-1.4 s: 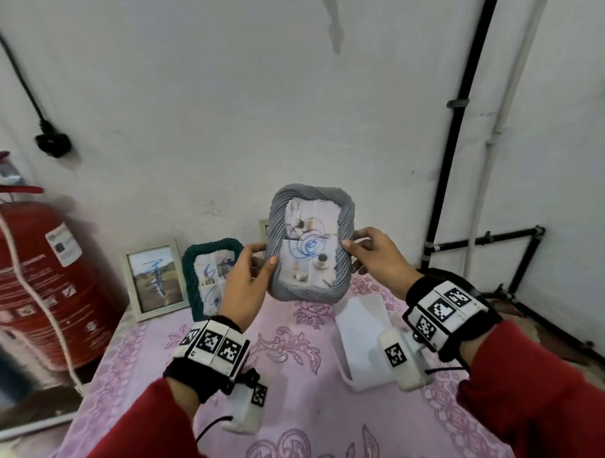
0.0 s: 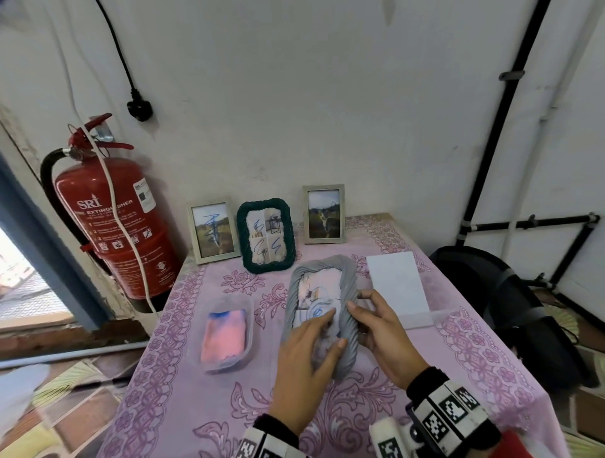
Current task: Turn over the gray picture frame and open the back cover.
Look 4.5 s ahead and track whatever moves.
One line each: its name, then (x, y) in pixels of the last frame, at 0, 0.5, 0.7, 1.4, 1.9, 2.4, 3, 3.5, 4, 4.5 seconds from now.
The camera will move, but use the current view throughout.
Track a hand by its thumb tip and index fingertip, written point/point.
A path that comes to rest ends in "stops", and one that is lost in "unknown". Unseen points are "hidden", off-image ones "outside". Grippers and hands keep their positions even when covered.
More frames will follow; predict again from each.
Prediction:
gray picture frame: (320, 312) (319, 306) (318, 310) (318, 346) (319, 345) (319, 346) stops
brown back cover: hidden (324, 307) (321, 313) (318, 344) (320, 344) (320, 344) (320, 345) (320, 347) stops
left hand: (345, 340)/(339, 310) (325, 329)/(315, 296) (297, 326)/(292, 297) (284, 362)/(286, 348) (297, 371)/(280, 345) (290, 370)/(280, 345) (290, 370)/(281, 346) (294, 321)/(289, 304) (291, 311)/(285, 308) (289, 313)/(285, 308)
right hand: (349, 302)/(345, 298) (350, 297)/(333, 297) (342, 319)/(335, 301) (347, 360)/(343, 335) (344, 373)/(344, 331) (350, 367)/(350, 330) (355, 364)/(352, 331) (332, 326)/(335, 300) (333, 303)/(338, 298) (340, 303)/(337, 301)

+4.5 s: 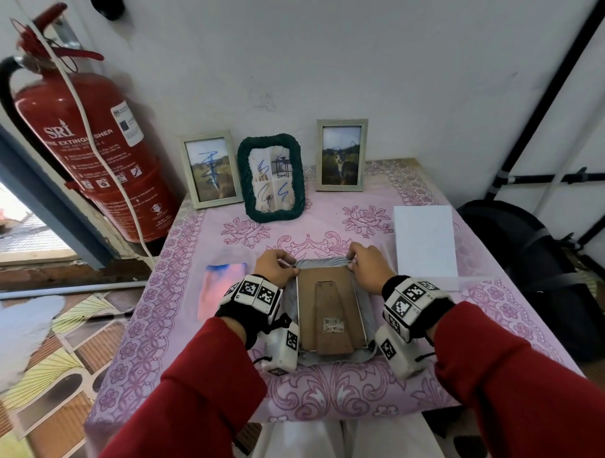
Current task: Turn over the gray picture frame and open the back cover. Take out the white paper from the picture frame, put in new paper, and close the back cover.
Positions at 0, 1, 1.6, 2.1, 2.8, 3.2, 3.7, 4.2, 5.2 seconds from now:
brown back cover: (330, 309) (330, 308) (330, 308) (330, 308) (335, 303) (328, 306) (307, 307) (260, 314) (240, 322)
small plastic tub with pink cloth: (220, 288) (214, 289) (175, 288) (180, 290) stops
left hand: (295, 269)/(292, 263) (256, 293)/(258, 260) (215, 290)/(210, 266) (329, 319)/(310, 311) (337, 319)/(319, 301) (310, 307)/(297, 280) (283, 306)/(276, 283) (238, 321)/(230, 302) (279, 316)/(278, 316)
right hand: (353, 262)/(350, 259) (366, 303)/(363, 279) (364, 307)/(360, 282) (360, 305)/(357, 280) (360, 307)/(359, 276) (360, 309)/(361, 277) (350, 311)/(347, 288) stops

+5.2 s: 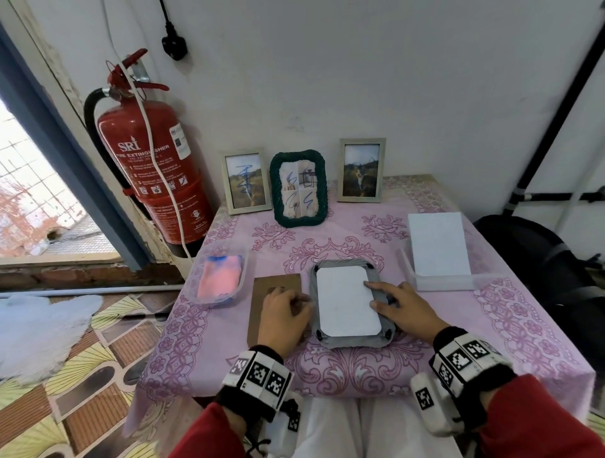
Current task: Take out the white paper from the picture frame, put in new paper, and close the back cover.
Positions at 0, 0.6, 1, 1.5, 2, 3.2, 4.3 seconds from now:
original white paper with printed front: (347, 300) (346, 297) (338, 294) (328, 296) (334, 278) (432, 291) (427, 283)
clear plastic tray with paper sheets: (442, 257) (442, 257) (442, 257) (442, 257) (442, 257) (464, 259) (466, 257)
left hand: (304, 302)/(303, 303) (325, 300)/(316, 305) (311, 295)/(308, 302) (300, 298)/(298, 305) (303, 285)/(302, 287) (405, 295)/(400, 295) (417, 226)/(414, 226)
right hand: (370, 300)/(365, 280) (370, 300)/(369, 277) (371, 300)/(369, 278) (373, 302)/(364, 280) (383, 296)/(376, 279) (475, 283)/(461, 280) (478, 224)/(468, 218)

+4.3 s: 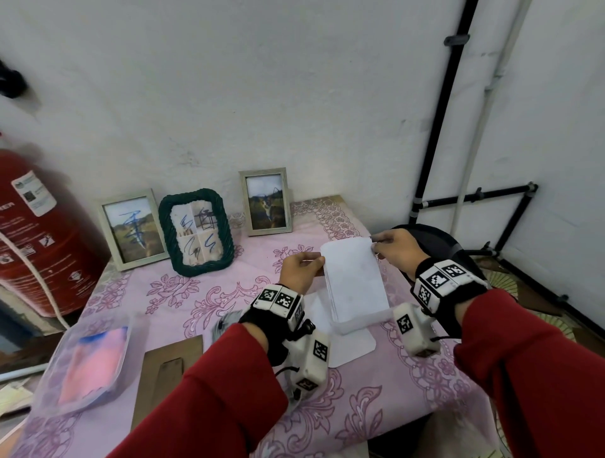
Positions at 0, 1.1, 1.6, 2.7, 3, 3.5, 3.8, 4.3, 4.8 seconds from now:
brown back cover: (166, 376) (166, 376) (166, 376) (166, 376) (166, 376) (166, 376) (166, 376) (153, 404) (156, 403)
new white paper: (354, 279) (272, 219) (230, 283) (255, 351) (256, 353) (257, 357) stops
left hand: (319, 260)/(318, 259) (237, 212)/(236, 201) (198, 291)/(193, 268) (229, 365)/(221, 334) (230, 367)/(221, 336) (232, 368)/(223, 339) (233, 370)/(223, 337) (208, 364)/(200, 338) (192, 391)/(159, 374)
right hand: (376, 248)/(367, 243) (300, 198)/(304, 187) (253, 282)/(256, 242) (272, 356)/(275, 307) (272, 358)/(274, 309) (272, 363)/(269, 325) stops

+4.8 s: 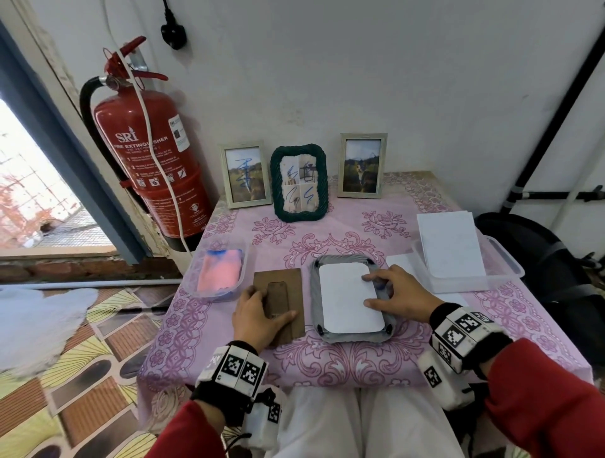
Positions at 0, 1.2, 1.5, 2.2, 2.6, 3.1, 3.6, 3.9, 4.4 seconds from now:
brown back cover: (279, 303) (296, 292) (299, 267) (367, 288) (353, 291) (362, 291) (374, 293) (375, 293) (370, 295)
new white paper: (350, 297) (350, 297) (349, 297) (375, 304) (368, 297) (373, 300) hidden hidden hidden
left hand: (294, 308)/(265, 291) (269, 275)/(264, 258) (267, 257)/(264, 239) (325, 286)/(316, 270) (312, 290)/(302, 274) (321, 291)/(312, 275) (332, 294)/(320, 278) (331, 293)/(317, 274) (326, 299)/(319, 283)
right hand: (365, 302)/(363, 275) (364, 301)/(363, 275) (364, 302)/(363, 276) (382, 292)/(368, 272) (384, 303)/(369, 277) (387, 300)/(370, 278) (371, 306)/(368, 276) stops

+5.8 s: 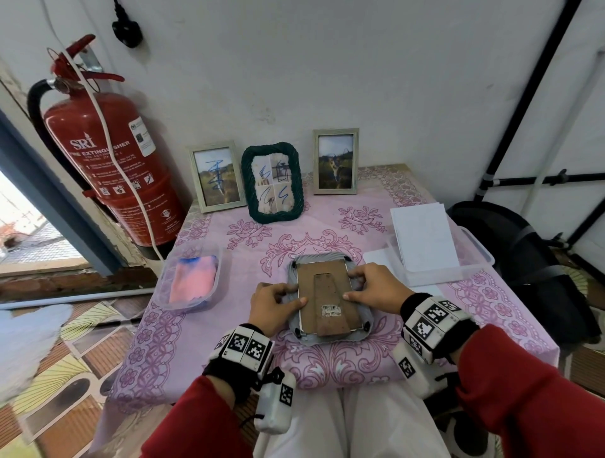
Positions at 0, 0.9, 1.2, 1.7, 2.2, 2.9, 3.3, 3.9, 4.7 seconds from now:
left hand: (303, 300)/(295, 287) (311, 290)/(290, 268) (311, 293)/(289, 266) (310, 294)/(292, 268) (310, 294)/(294, 268) (309, 293)/(294, 266) (309, 293)/(295, 267) (297, 315)/(293, 302) (302, 328)/(302, 321)
right hand: (343, 294)/(344, 279) (341, 283)/(349, 261) (340, 284)/(350, 261) (342, 283)/(350, 259) (344, 283)/(349, 260) (343, 283)/(347, 258) (344, 283)/(344, 257) (363, 298)/(359, 292) (359, 328)/(362, 321)

